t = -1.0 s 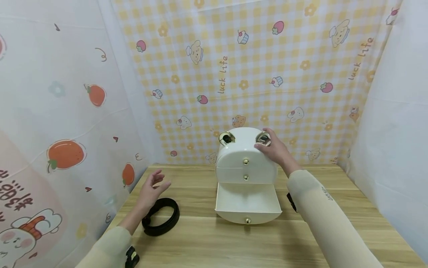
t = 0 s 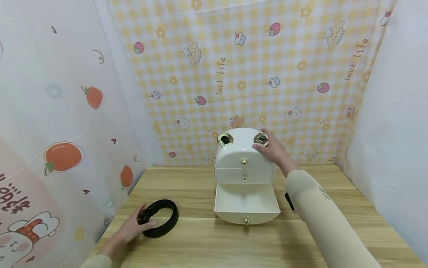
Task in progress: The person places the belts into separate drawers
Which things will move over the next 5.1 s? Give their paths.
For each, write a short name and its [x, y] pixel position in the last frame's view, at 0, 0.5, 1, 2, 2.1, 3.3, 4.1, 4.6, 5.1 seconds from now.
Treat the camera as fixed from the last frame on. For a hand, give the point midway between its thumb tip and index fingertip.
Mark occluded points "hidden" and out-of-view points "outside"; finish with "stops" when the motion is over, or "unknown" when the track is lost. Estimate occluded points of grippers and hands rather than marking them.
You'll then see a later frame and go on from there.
coiled black belt: [160, 218] [160, 218] [160, 218] [159, 212] [159, 210] [194, 185] [225, 190] [239, 195] [244, 199]
left hand: [145, 215] [146, 221] [147, 222] [149, 215] [149, 214] [185, 189] [217, 191] [231, 196] [237, 199]

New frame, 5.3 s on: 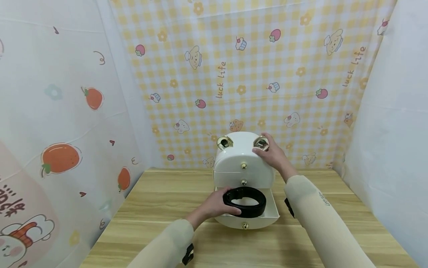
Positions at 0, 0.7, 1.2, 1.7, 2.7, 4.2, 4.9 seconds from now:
left hand: [237, 202] [243, 202] [243, 203] [243, 202] [241, 204] [235, 199] [241, 218]

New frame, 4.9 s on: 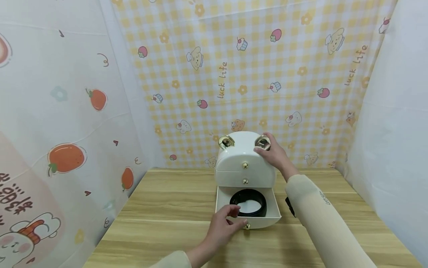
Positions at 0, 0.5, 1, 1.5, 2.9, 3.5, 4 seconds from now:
coiled black belt: [248, 204] [248, 204] [248, 204] [248, 204] [246, 193] [246, 189] hidden
cream drawer with gold knob: [248, 210] [248, 210] [248, 210] [248, 210] [246, 200] [245, 195] [245, 193]
left hand: [243, 217] [245, 228] [246, 229] [248, 230] [245, 208] [245, 202] [244, 198]

